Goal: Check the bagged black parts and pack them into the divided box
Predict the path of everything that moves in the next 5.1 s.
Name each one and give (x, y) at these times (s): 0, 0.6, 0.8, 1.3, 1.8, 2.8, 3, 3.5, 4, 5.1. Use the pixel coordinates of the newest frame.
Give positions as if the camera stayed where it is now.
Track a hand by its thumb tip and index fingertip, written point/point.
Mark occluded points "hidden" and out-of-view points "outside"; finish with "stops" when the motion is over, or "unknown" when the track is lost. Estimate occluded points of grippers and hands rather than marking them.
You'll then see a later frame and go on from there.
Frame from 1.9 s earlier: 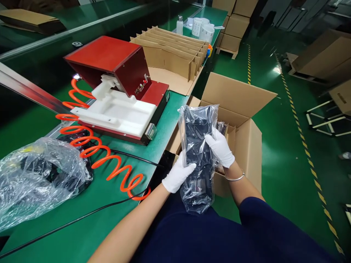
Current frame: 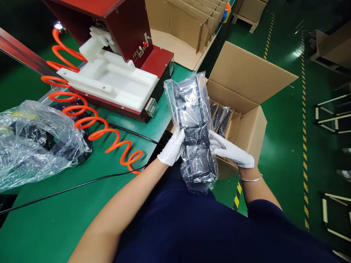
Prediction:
bagged black plastic part: (194, 131) (195, 134) (210, 133) (234, 133) (230, 133) (234, 132) stops
left hand: (185, 128)/(185, 117) (186, 129)/(186, 118) (194, 136)/(192, 126) (199, 144)/(196, 138) (199, 148)/(196, 142) (203, 144)/(199, 140) (201, 136)/(199, 132) (198, 131)/(195, 125) (198, 123)/(194, 123) (200, 122)/(194, 111)
right hand: (212, 150)/(207, 130) (201, 151)/(197, 138) (214, 142)/(210, 134) (237, 138)/(237, 137) (225, 144)/(229, 137) (203, 148)/(198, 144) (205, 146)/(199, 142) (246, 122)/(256, 114) (246, 120)/(252, 115) (247, 120)/(248, 116)

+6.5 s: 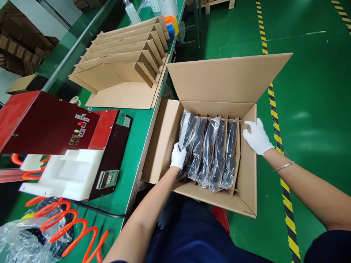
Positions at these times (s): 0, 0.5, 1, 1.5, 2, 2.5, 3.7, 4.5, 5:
left hand: (184, 149)/(182, 143) (189, 152)/(182, 143) (186, 148)/(183, 140) (189, 146)/(185, 138) (193, 139)/(187, 129) (189, 137)/(185, 128) (193, 139)/(190, 132) (191, 135)/(187, 125) (200, 140)/(197, 133)

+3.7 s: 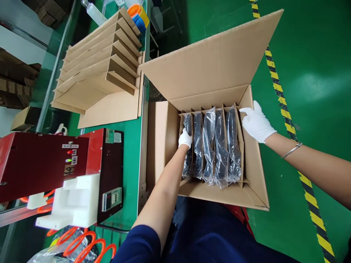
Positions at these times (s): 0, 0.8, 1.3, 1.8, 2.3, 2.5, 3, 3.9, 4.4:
left hand: (191, 137)/(187, 130) (188, 134)/(181, 124) (198, 138)/(194, 130) (191, 136)/(188, 131) (199, 136)/(195, 128) (205, 133)/(204, 127) (209, 138)/(205, 130) (204, 136)/(202, 131) (222, 136)/(215, 126)

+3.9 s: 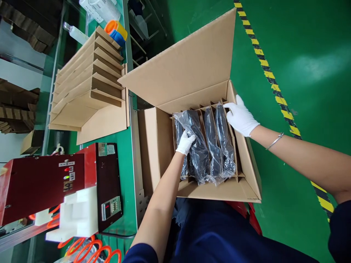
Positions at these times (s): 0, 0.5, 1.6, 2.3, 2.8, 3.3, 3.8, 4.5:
bagged black plastic part: (213, 144) (214, 144) (204, 147) (212, 145) (212, 142) stops
left hand: (195, 135)/(193, 131) (212, 133)/(206, 123) (201, 139)/(196, 129) (212, 135)/(208, 128) (221, 137)/(219, 128) (230, 140)/(223, 133) (221, 135)/(221, 131) (231, 139)/(224, 131)

